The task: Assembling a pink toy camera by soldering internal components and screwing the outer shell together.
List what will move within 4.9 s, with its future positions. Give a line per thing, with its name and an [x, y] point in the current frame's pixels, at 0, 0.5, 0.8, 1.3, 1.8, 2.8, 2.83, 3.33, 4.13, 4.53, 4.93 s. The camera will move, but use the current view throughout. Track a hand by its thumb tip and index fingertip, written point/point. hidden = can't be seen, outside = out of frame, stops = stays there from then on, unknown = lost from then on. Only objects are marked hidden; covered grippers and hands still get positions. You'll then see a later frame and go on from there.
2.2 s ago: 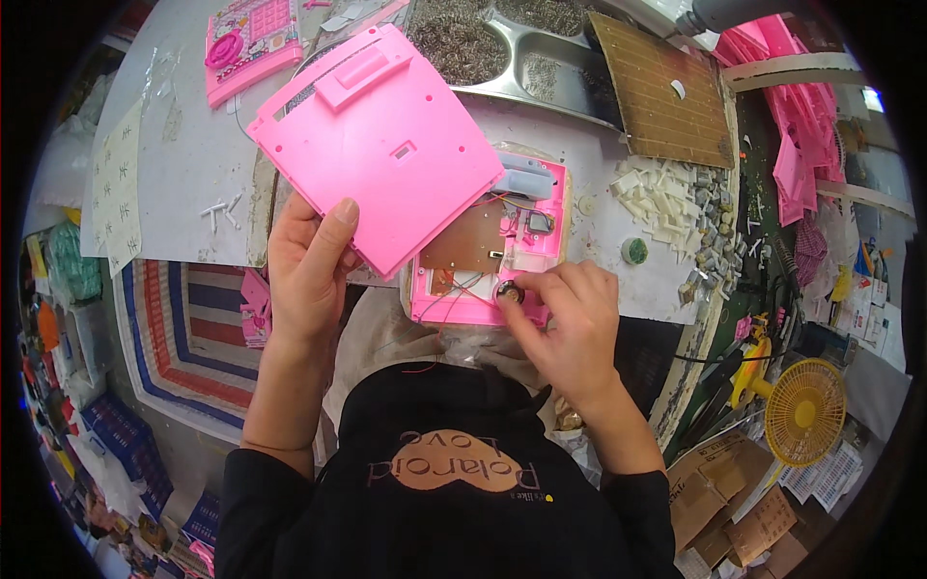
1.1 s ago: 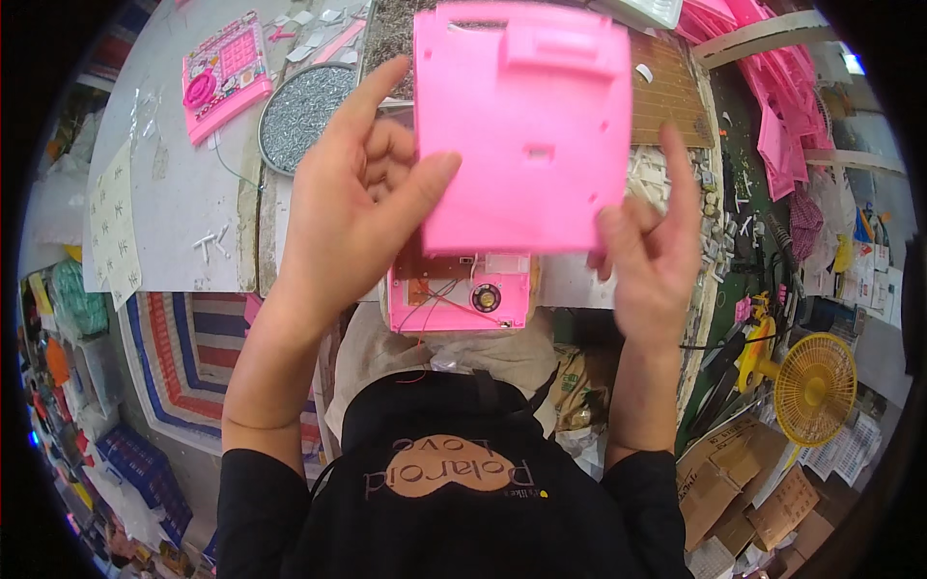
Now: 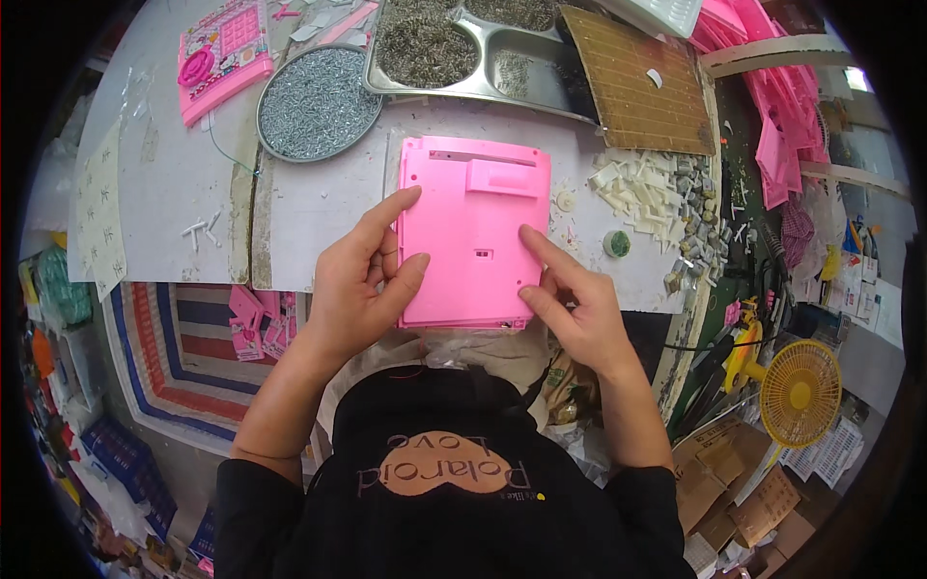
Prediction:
pink plastic back cover: [472, 232] [482, 230] [438, 165] [448, 173] [451, 176] [462, 241] [464, 239] [459, 223] [445, 226] stops
left hand: [418, 262]/[410, 193] [428, 255]/[421, 184] [356, 177]/[366, 133] [357, 180]/[367, 138] [363, 183]/[368, 139] [405, 262]/[387, 203] [405, 263]/[385, 206] [429, 355]/[403, 346] [418, 332]/[417, 346] [423, 330]/[413, 343] [421, 333]/[408, 341]
right hand: [524, 297]/[525, 229] [526, 304]/[534, 235] [548, 286]/[556, 229] [526, 281]/[533, 260] [535, 294]/[536, 253] [502, 305]/[503, 242] [504, 306]/[503, 244] [420, 314]/[389, 289] [423, 310]/[394, 285] stops

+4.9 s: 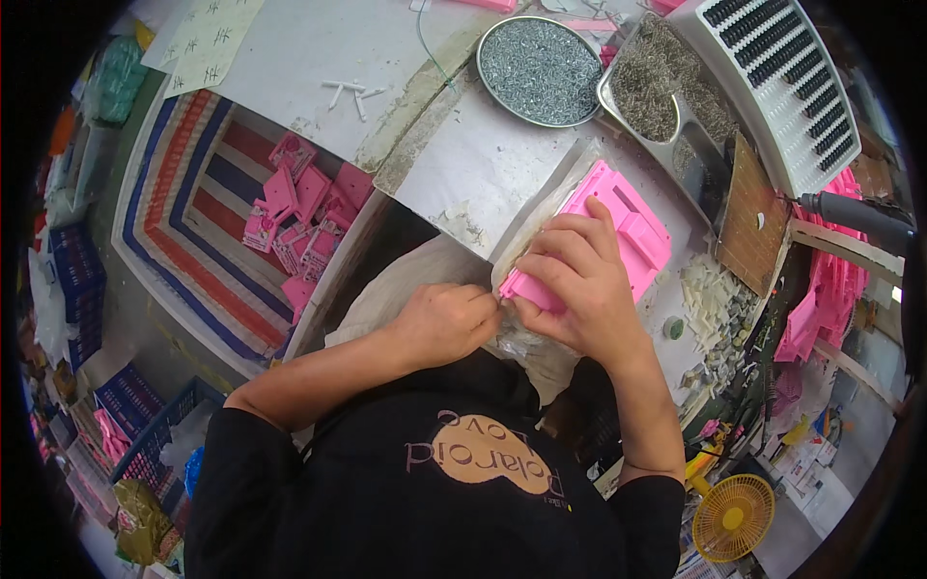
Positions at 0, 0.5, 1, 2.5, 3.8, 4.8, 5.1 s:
pink plastic back cover: [591, 243] [612, 246] [608, 262] stops
left hand: [493, 315]/[478, 316] [538, 264]/[568, 224] [518, 273]/[562, 224] [543, 93]/[524, 87] [593, 193]/[582, 179] [520, 72]/[504, 68] [570, 201]/[574, 192]
right hand: [524, 298]/[526, 265] [518, 303]/[550, 255] [641, 303]/[647, 297] [569, 56]/[567, 57] [658, 229]/[663, 232] [640, 261]/[653, 265] [616, 288]/[629, 285]

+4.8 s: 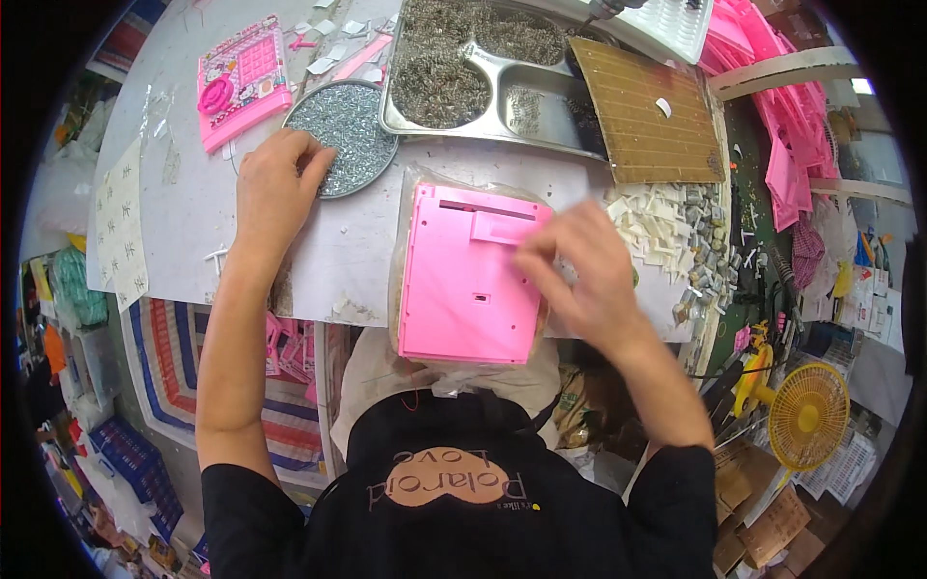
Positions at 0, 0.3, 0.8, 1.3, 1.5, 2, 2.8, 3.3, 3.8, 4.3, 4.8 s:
gray electric screwdriver: [611, 6] [611, 6] hidden hidden hidden [696, 35] [727, 356] [730, 406] [640, 470] [697, 451] [719, 479]
left hand: [325, 151]/[314, 156] [416, 240]/[412, 231] [490, 342]/[509, 325] [322, 166]/[312, 154] [325, 150]/[317, 148] [361, 180]/[340, 181] [457, 292]/[443, 267] [360, 178]/[352, 165] [458, 311]/[452, 303] [480, 344]/[478, 335] [507, 381]/[511, 372]
right hand: [510, 254]/[527, 248] [520, 284]/[529, 276] [525, 284]/[533, 276] [598, 183]/[616, 160] outside [617, 49]/outside [640, 415]/[658, 309] [625, 428]/[652, 364] [530, 425]/[560, 417] [619, 476]/[637, 424] [650, 515]/[674, 461]

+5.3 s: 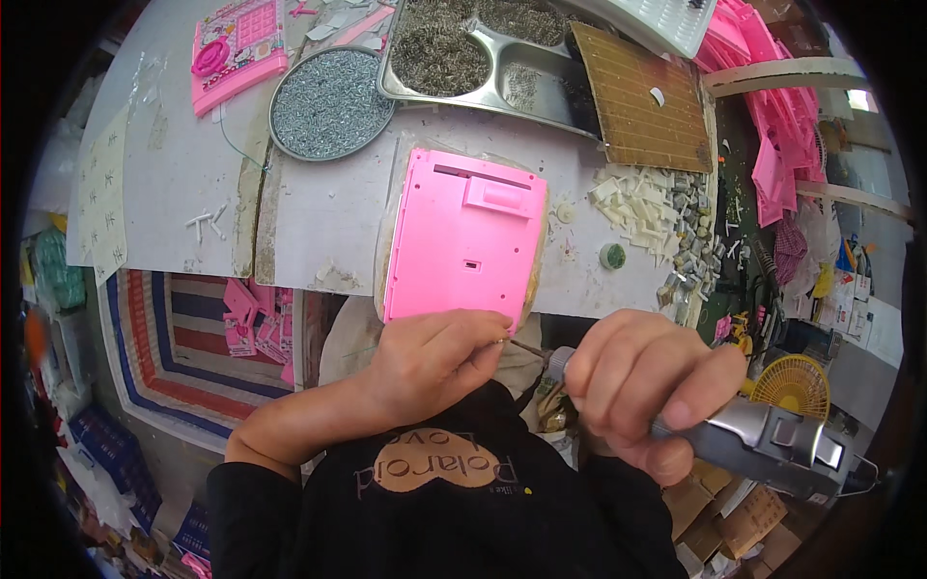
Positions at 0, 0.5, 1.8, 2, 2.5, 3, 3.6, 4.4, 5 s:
gray electric screwdriver: [727, 430] [722, 430] [644, 407] [701, 318] [706, 191] [762, 206] [626, 101] [597, 78] [568, 138]
left hand: [492, 345]/[499, 330] [481, 362]/[496, 345] [462, 281]/[465, 267] [460, 285]/[465, 269] [457, 292]/[461, 276] [460, 280]/[462, 267] [368, 162]/[357, 139] [342, 130]/[335, 128] [399, 230]/[385, 219]
right hand: [647, 478]/[674, 416] [615, 464]/[644, 409] [519, 362]/[551, 351] [558, 313]/[591, 295] [586, 169]/[615, 169] [698, 269]/[683, 186] [518, 133]/[518, 81] [440, 111]/[473, 98] [446, 224]/[463, 142]

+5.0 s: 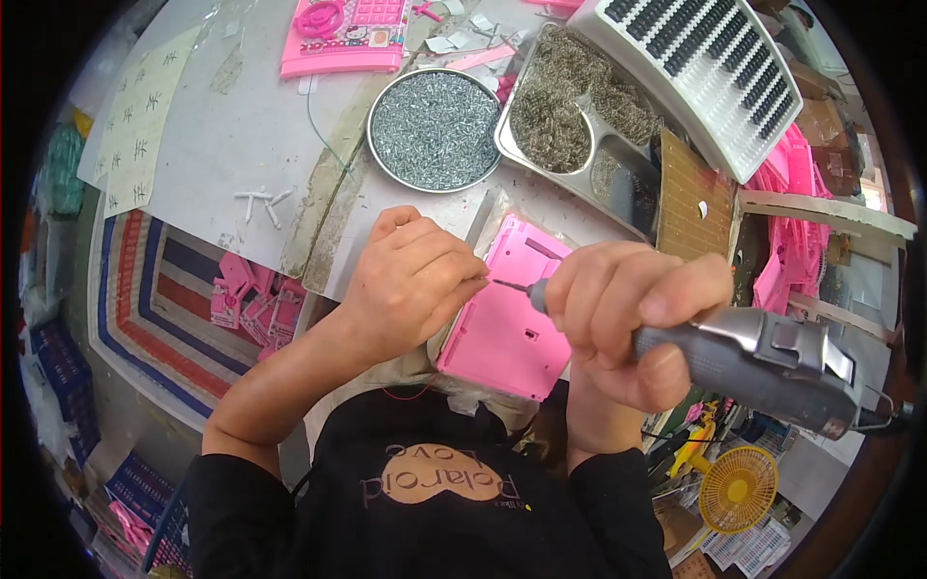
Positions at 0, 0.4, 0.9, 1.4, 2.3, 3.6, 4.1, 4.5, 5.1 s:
gray electric screwdriver: [724, 350] [679, 470] [558, 497] [582, 568] outside [766, 447] [758, 463] [764, 523] [813, 442]
left hand: [477, 284]/[474, 273] [480, 316]/[477, 305] [435, 327]/[423, 321] [454, 353]/[450, 346] [407, 342]/[379, 347] [510, 316]/[531, 304] [516, 320]/[527, 307] [537, 266]/[563, 240] [226, 308]/[211, 319]
right hand: [636, 368]/[649, 301] [604, 414]/[619, 349] [478, 380]/[506, 353] [573, 477]/[580, 415] [478, 447]/[499, 427] [672, 391]/[679, 366] [657, 408]/[668, 389] [727, 472]/[746, 435] [755, 387]/[753, 345]

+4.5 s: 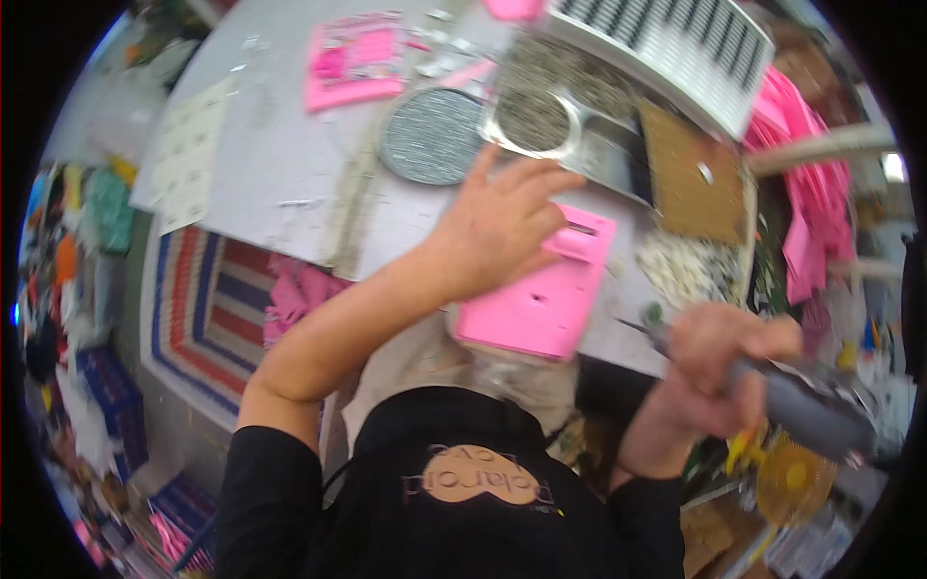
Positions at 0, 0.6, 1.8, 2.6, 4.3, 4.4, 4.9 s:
pink toy body with decorated keypad front: [355, 62] [355, 62] [525, 265] [525, 283] stops
gray electric screwdriver: [782, 401] [816, 292] [788, 51] stops
left hand: [531, 234]/[545, 203] [276, 330]/[262, 341] [529, 379]/[559, 347] [478, 353]/[492, 328] [533, 298]/[543, 277] [529, 302]/[543, 278] [483, 372]/[461, 342]
right hand: [745, 391]/[759, 346] [753, 290]/[745, 255] [552, 300]/[541, 249] [577, 286]/[588, 286] [585, 302]/[574, 281] [589, 324]/[582, 302] [508, 373]/[504, 332]

